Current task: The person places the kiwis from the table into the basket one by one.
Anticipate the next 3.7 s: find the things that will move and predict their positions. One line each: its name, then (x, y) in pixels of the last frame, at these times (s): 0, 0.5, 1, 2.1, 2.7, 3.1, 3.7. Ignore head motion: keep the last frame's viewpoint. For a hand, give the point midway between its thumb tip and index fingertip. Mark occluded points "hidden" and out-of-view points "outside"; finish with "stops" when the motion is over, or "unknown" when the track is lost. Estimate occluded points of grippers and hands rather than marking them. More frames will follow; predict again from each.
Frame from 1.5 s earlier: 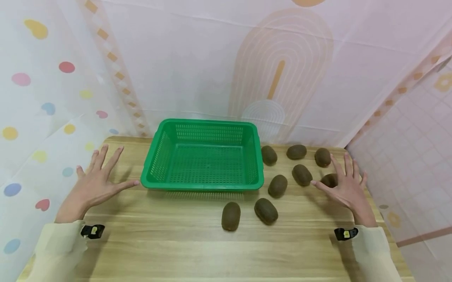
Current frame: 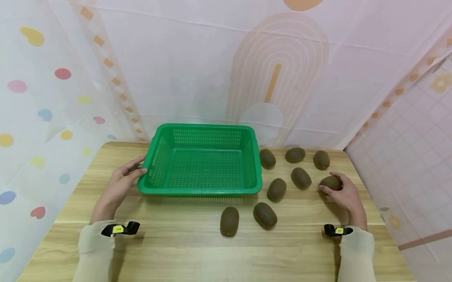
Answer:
brown kiwi: (330, 185) (330, 185) (329, 184) (319, 174) (303, 170) (291, 167) (274, 161)
right hand: (314, 177) (313, 177) (313, 176) (303, 169) (288, 165) (276, 163) (260, 158)

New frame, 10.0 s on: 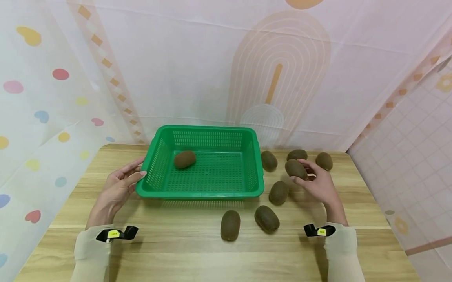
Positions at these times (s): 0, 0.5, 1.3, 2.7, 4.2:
brown kiwi: (296, 170) (289, 170) (271, 167) (203, 166) (203, 166)
right hand: (283, 167) (276, 167) (259, 165) (239, 166) (263, 170)

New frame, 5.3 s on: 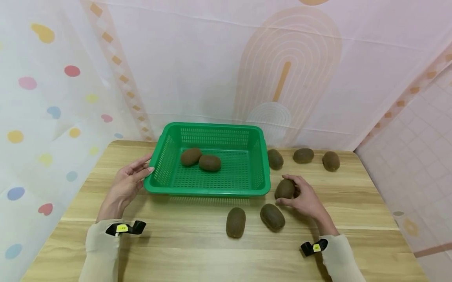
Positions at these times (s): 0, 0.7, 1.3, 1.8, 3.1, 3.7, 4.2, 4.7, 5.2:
brown kiwi: (285, 190) (285, 190) (287, 185) (286, 178) (271, 162) (258, 164) (213, 178) stops
right hand: (268, 187) (270, 185) (272, 179) (272, 174) (254, 160) (242, 161) (247, 162) (259, 173) (263, 186)

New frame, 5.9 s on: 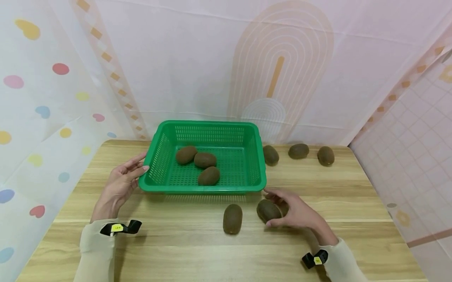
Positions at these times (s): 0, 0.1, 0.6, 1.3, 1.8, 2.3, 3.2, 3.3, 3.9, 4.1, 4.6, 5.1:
brown kiwi: (269, 211) (269, 211) (269, 211) (275, 201) (278, 192) (281, 183) (272, 164) (270, 163) (259, 160) (257, 160) (222, 181) (222, 181)
right hand: (253, 205) (253, 207) (254, 208) (260, 198) (263, 190) (266, 180) (256, 162) (255, 161) (244, 158) (243, 158) (244, 162) (249, 171)

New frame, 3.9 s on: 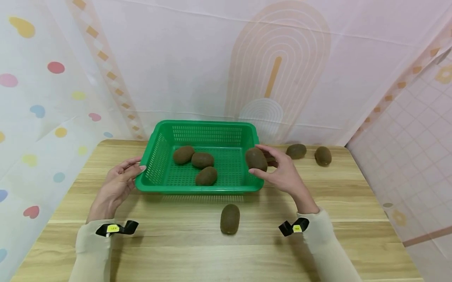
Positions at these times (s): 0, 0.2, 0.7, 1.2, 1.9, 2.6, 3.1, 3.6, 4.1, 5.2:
brown kiwi: (256, 161) (255, 160) (219, 181) stops
right hand: (242, 158) (240, 159) (242, 162) (247, 172) (251, 187) (239, 211) (225, 217) (215, 219) (212, 218) (209, 215)

